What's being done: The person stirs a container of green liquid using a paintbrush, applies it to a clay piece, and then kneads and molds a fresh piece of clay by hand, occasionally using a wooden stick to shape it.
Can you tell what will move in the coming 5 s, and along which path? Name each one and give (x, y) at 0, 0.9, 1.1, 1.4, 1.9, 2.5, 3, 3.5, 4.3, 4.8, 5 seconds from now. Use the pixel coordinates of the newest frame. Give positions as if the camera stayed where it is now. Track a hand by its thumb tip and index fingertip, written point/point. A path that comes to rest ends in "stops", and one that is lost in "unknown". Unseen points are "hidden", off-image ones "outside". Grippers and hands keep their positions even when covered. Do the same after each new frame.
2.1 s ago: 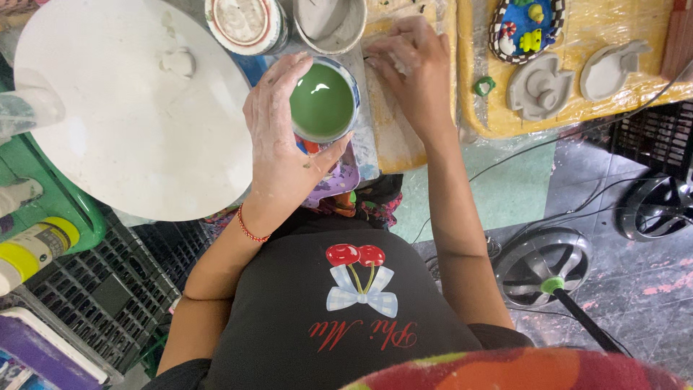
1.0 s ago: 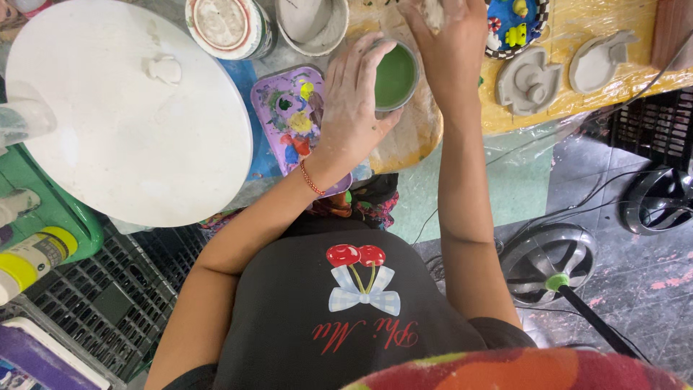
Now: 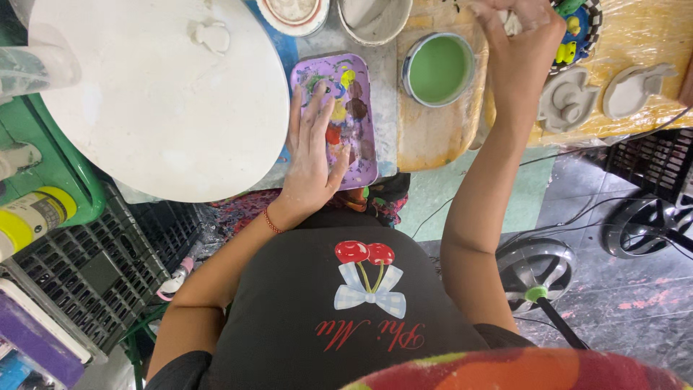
crumpled white tissue: (510, 21) outside stops
piece of soft grey clay: (368, 11) (368, 11) (368, 11) (368, 11) (368, 11) (368, 11) (368, 11) (429, 1) (328, 136) (329, 137) (326, 124)
left hand: (342, 147)/(329, 100) (372, 125)/(377, 83) (396, 95)/(407, 46) (413, 91)/(432, 39) (398, 93)/(427, 40) (380, 112)/(374, 106) (354, 123)/(357, 107) (353, 131)/(357, 110) (286, 77)/(362, 38) (319, 92)/(375, 48) (305, 86)/(368, 43)
right hand: (487, 11)/(486, 11) outside outside (478, 41)/(484, 24) (435, 84)/(501, 45) (427, 78)/(423, 66) (440, 17)/outside (460, 22)/(466, 2) (344, 174)/(338, 164) (339, 176)/(329, 158) (335, 162)/(322, 139)

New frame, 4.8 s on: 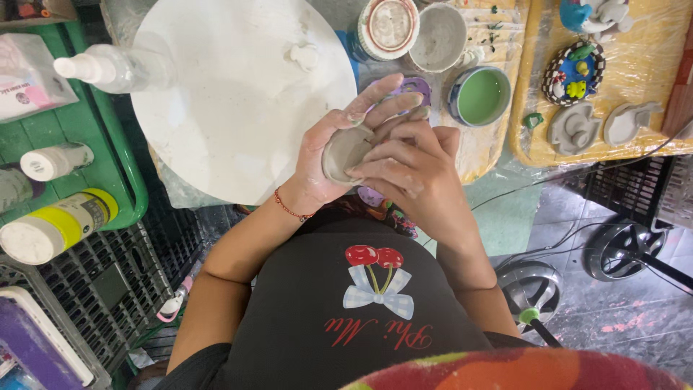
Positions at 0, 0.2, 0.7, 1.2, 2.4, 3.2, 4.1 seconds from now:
piece of soft grey clay: (349, 155) (345, 144) (333, 141) (338, 142) (330, 142) (356, 142) (359, 137)
left hand: (349, 113)/(397, 80) (337, 108)/(392, 76) (316, 102)/(383, 55) (320, 115)/(389, 60) (295, 95)/(347, 56) (365, 133)/(361, 60) (335, 95)/(351, 121)
right hand: (361, 188)/(355, 170) (358, 175)/(349, 154) (339, 157)/(409, 86) (352, 146)/(357, 111) (350, 147)/(352, 111) (354, 159)/(408, 103) (421, 137)/(436, 105)

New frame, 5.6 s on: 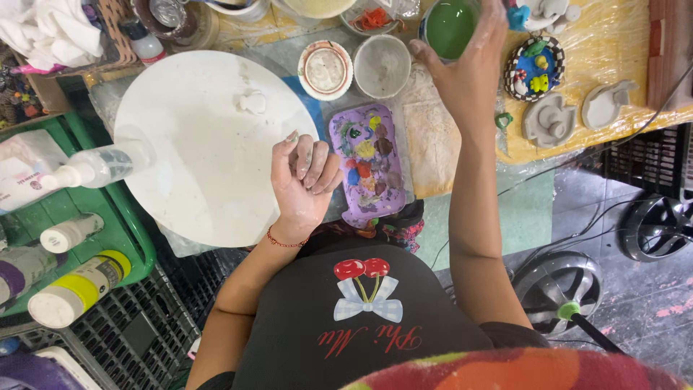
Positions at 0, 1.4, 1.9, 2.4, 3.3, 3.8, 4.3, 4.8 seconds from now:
piece of soft grey clay: (309, 168) (293, 173) (294, 173) (296, 178) (403, 176) (464, 231) (436, 251) (421, 227)
clear plastic cup of water: hidden outside outside outside (490, 108) (470, 89) stops
pale yellow round lid: (319, 5) outside outside outside outside hidden hidden hidden
left hand: (293, 136)/(295, 175) (280, 141)/(297, 150) (285, 146)/(301, 152) (281, 149)/(299, 166) (393, 165)/(400, 149) (452, 211)/(482, 197) (436, 242)/(437, 231) (402, 214)/(400, 227)
right hand: (423, 43)/outside outside (308, 14)/outside (355, 31)/outside (469, 152)/(577, 94) (449, 232)/(473, 221) (459, 235)/(440, 237) (450, 217)/(421, 223)

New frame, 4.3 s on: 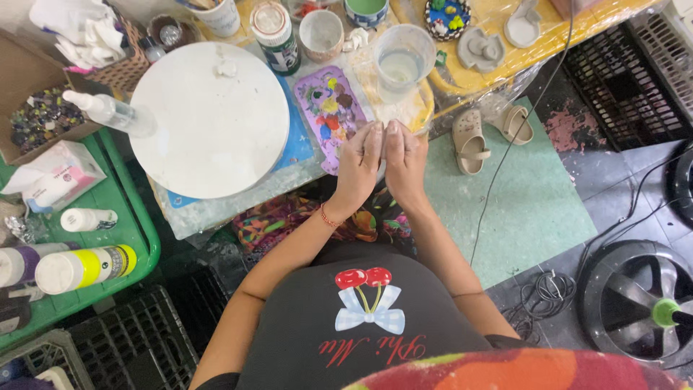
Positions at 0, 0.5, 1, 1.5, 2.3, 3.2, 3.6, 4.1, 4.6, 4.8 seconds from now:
piece of soft grey clay: (383, 149) (371, 137) (353, 138) (370, 141) (340, 122) (359, 101) (361, 110) (364, 126) (352, 133) (360, 134)
left hand: (376, 129)/(382, 135) (349, 121)/(356, 144) (362, 128)/(356, 144) (350, 126)/(355, 148) (324, 116)/(342, 123) (349, 115)/(357, 104) (340, 115)/(353, 104) (354, 128)/(364, 109) (348, 126)/(367, 107) (356, 125)/(384, 113)
right hand: (396, 125)/(387, 142) (389, 119)/(373, 139) (375, 118)/(367, 138) (392, 124)/(374, 142) (410, 34)/(415, 15) (387, 101)/(393, 84) (366, 125)/(379, 106) (358, 145)/(378, 120) (352, 144)/(351, 133) (365, 146)/(356, 131)

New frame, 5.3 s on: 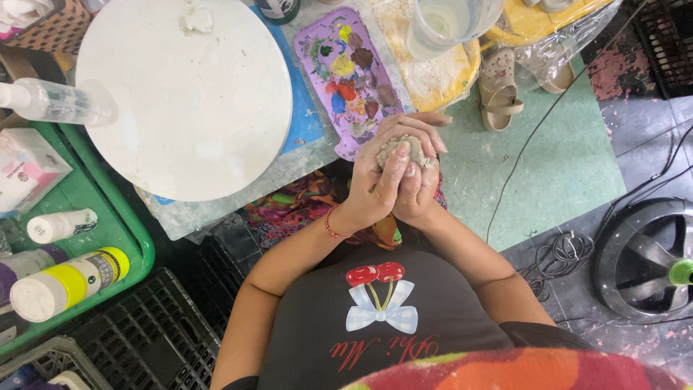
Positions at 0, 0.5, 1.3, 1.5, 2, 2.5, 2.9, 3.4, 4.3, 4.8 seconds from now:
piece of soft grey clay: (402, 154) (399, 150) (387, 143) (398, 148) (419, 158) (407, 152) (371, 137) (359, 129) (368, 133) (383, 127)
left hand: (408, 154)/(425, 152) (375, 166)/(420, 136) (398, 145)/(408, 147) (415, 155)/(431, 143) (402, 167)/(440, 120) (399, 165)/(422, 113) (340, 121)/(379, 126) (330, 100)/(356, 120) (377, 124)/(384, 78) (350, 120)/(389, 94)
right hand: (409, 167)/(397, 137) (416, 157)/(389, 135) (420, 161)/(393, 126) (421, 167)/(396, 131) (405, 167)/(396, 159) (408, 159)/(404, 158) (415, 166)/(381, 132) (386, 159)/(397, 145) (406, 163)/(412, 155) unknown

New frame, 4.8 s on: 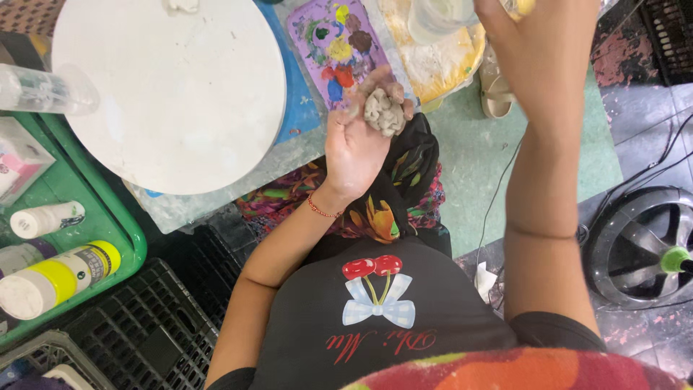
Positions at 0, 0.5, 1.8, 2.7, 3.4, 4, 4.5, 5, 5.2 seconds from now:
piece of soft grey clay: (383, 112) (396, 93) (394, 120) (406, 121) (411, 123) (417, 124) (422, 136) (388, 150) (388, 142)
left hand: (348, 104)/(390, 76) (373, 98)/(383, 47) (388, 133)/(378, 70) (387, 119)/(407, 88) (381, 144)/(410, 105) (406, 148)/(409, 92) (403, 176)/(408, 99) (373, 153)/(387, 84) (376, 139)/(408, 109)

